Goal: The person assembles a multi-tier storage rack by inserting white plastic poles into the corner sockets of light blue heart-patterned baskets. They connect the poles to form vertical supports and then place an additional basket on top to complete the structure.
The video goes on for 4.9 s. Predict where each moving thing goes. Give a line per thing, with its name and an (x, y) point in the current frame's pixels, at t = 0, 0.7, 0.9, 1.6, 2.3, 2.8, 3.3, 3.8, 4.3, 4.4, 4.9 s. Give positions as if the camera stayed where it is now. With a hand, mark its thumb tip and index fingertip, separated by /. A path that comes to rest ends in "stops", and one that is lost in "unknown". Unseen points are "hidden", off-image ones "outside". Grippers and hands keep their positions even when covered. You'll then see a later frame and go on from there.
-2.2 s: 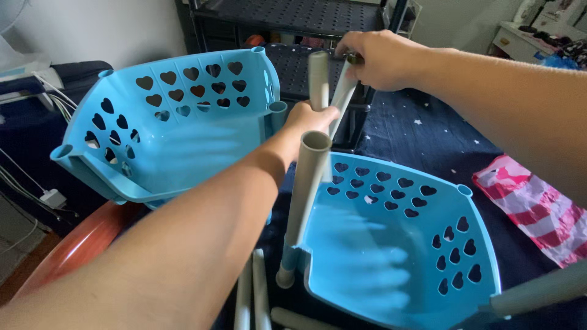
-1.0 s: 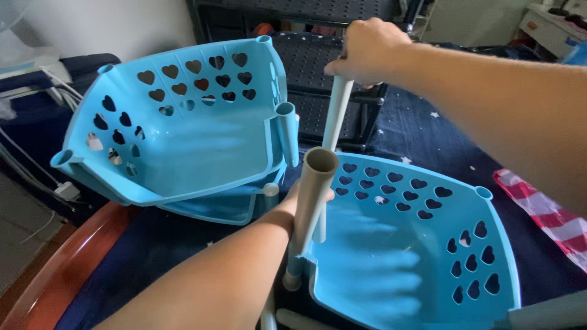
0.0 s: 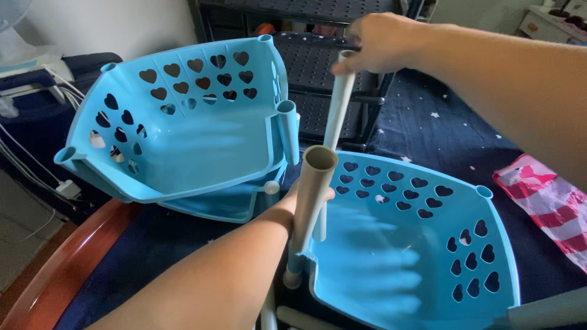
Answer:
white plastic pole: (340, 101) (355, 82) (389, 95) (403, 130) (390, 112) (415, 189) (416, 164) (370, 125) (364, 100) (361, 101) (339, 113)
white plastic pole: hidden hidden (311, 182) (353, 152) (297, 174) (309, 194) (300, 193) (301, 209) stops
light blue heart-patterned basket: hidden hidden (397, 248) (405, 268) (403, 256) (415, 253) (409, 256) (411, 248) stops
right hand: (333, 69)/(354, 30) (371, 5)/(381, 22) (439, 13)/(446, 37) (375, 99)/(374, 55) (438, 44)/(430, 53) (394, 136)/(385, 148) (398, 176)/(385, 151) (380, 138)/(370, 127) (386, 91)/(364, 81) (379, 83)/(363, 66) (339, 85)/(362, 75)

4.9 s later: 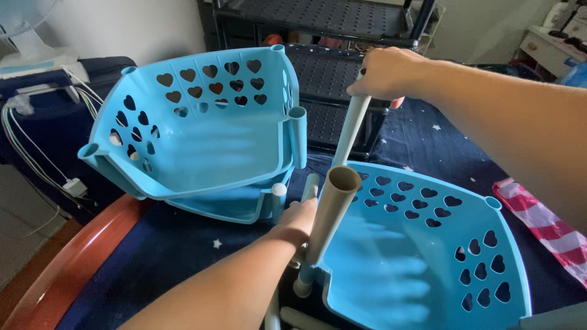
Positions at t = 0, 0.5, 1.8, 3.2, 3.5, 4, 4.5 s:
white plastic pole: (305, 211) (306, 211) (304, 208) (208, 301) (224, 309) (235, 296) (235, 296)
white plastic pole: (307, 322) (307, 322) (307, 322) (307, 322) (307, 322) (307, 322) outside
light blue heart-patterned basket: (417, 253) (420, 250) (418, 246) (414, 268) stops
left hand: (324, 217)/(318, 209) (327, 214)/(322, 208) (320, 215)/(315, 212) (227, 289)/(214, 246) (231, 299)/(223, 270) outside outside
right hand: (352, 91)/(374, 83) (348, 93)/(357, 87) (343, 87)/(364, 87) (479, 197)/(455, 190) outside outside outside

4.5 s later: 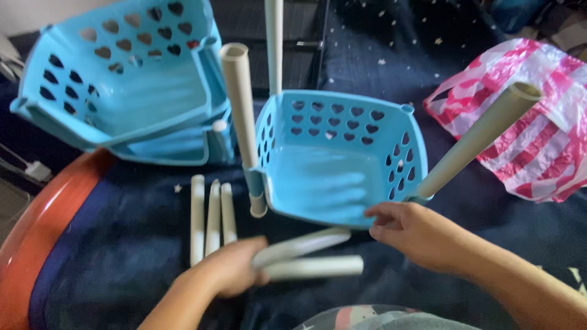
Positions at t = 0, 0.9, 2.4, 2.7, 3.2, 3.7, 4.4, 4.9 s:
white plastic pole: (301, 246) (458, 33) (433, 63) (436, 60) (438, 32) (400, 109) (407, 91) (457, 55)
white plastic pole: (310, 268) (340, 160) (347, 197) (348, 196) (354, 185) (410, 132) (350, 114) (328, 184)
light blue heart-patterned basket: (338, 159) (338, 159) (342, 157) (345, 155) (351, 156) (351, 156) (351, 156) (341, 161)
left hand: (266, 279)/(263, 257) (321, 163)/(318, 153) (338, 228)/(318, 200) (338, 228)/(318, 201) (331, 204)/(321, 197) (374, 146)/(366, 133) (363, 135)/(345, 128) (315, 215)/(309, 190)
right hand: (366, 230)/(365, 216) outside (444, 30)/(462, 26) (446, 30)/(451, 11) outside (433, 82)/(421, 87) (473, 54)/(460, 52) (492, 12)/(491, 7)

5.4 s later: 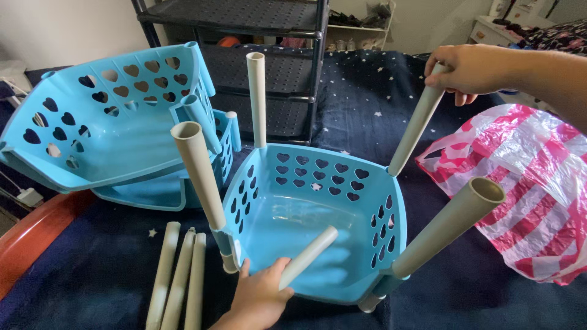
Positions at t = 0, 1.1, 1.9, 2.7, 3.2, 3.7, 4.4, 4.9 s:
white plastic pole: (163, 275) (163, 275) (163, 275) (163, 275) (163, 275) (163, 275) (156, 285) (164, 295)
white plastic pole: (180, 280) (180, 280) (180, 280) (180, 280) (180, 280) (180, 280) (180, 280) (135, 297)
white plastic pole: (196, 281) (196, 281) (196, 281) (196, 281) (196, 281) (196, 281) (196, 281) (194, 296)
white plastic pole: (417, 119) (417, 118) (415, 117) (413, 131) (427, 116) (324, 196) (332, 247) (332, 247)
white plastic pole: (305, 258) (307, 260) (307, 259) (307, 257) (308, 259) (285, 229) (304, 238) (304, 238)
left hand: (290, 294)/(288, 265) (289, 295)/(289, 266) (290, 296)/(291, 266) (289, 292)/(289, 262) (289, 295)/(289, 268) (297, 236)/(284, 228) (177, 313)/(161, 294) (193, 315)/(191, 303)
right hand: (429, 83)/(432, 78) (426, 73)/(432, 71) (426, 72)/(428, 67) (419, 98)/(437, 91) (439, 71)/(455, 64) (332, 181)/(339, 172) outside/(214, 327) outside

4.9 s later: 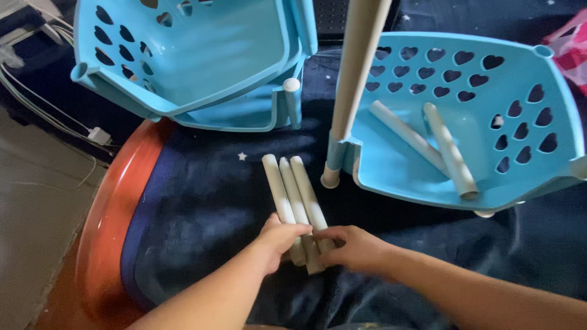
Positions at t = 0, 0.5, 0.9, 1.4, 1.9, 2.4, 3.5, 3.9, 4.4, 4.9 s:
white plastic pole: (283, 209) (323, 233) (454, 134) (430, 141) (433, 142) (426, 147) (451, 142) stops
white plastic pole: (298, 211) (351, 234) (468, 152) (433, 157) (441, 150) (435, 156) (467, 139) stops
white plastic pole: (313, 208) (421, 221) outside outside outside outside outside outside outside outside
light blue heart-patterned basket: (460, 121) (460, 121) (460, 121) (460, 121) (460, 121) (460, 121) (425, 125) stops
left hand: (309, 226)/(297, 215) (365, 280)/(347, 234) (464, 195)/(439, 150) (432, 179)/(415, 149) (432, 182)/(416, 154) (431, 185)/(413, 159) (480, 55)/(474, 35) (469, 53)/(463, 52) (460, 53)/(458, 55) (456, 52)/(465, 42)
right hand: (324, 261)/(314, 240) (448, 224)/(434, 210) outside outside outside outside outside outside outside outside

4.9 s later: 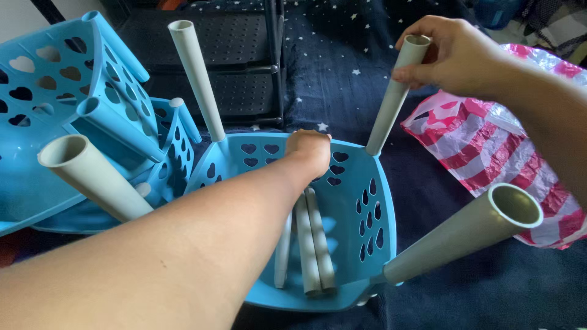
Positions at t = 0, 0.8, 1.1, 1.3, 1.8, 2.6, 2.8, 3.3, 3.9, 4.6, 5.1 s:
left hand: (313, 152)/(324, 141) (312, 158)/(321, 145) (310, 159)/(327, 139) (313, 154)/(323, 141) (309, 159)/(324, 139) (315, 158)/(325, 139) (318, 158)/(322, 145) (318, 161)/(323, 143) (318, 158)/(320, 146) (405, 110)/(397, 94) (408, 125)/(402, 114)
right hand: (398, 76)/(402, 45) (394, 73)/(403, 45) (393, 80)/(386, 59) (386, 76)/(395, 55) (398, 84)/(394, 53) (394, 56)/(396, 64) (383, 48)/(394, 62) (383, 41)/(395, 51) (391, 87)/(397, 67) (389, 84)/(389, 56) (385, 48)/(383, 44)

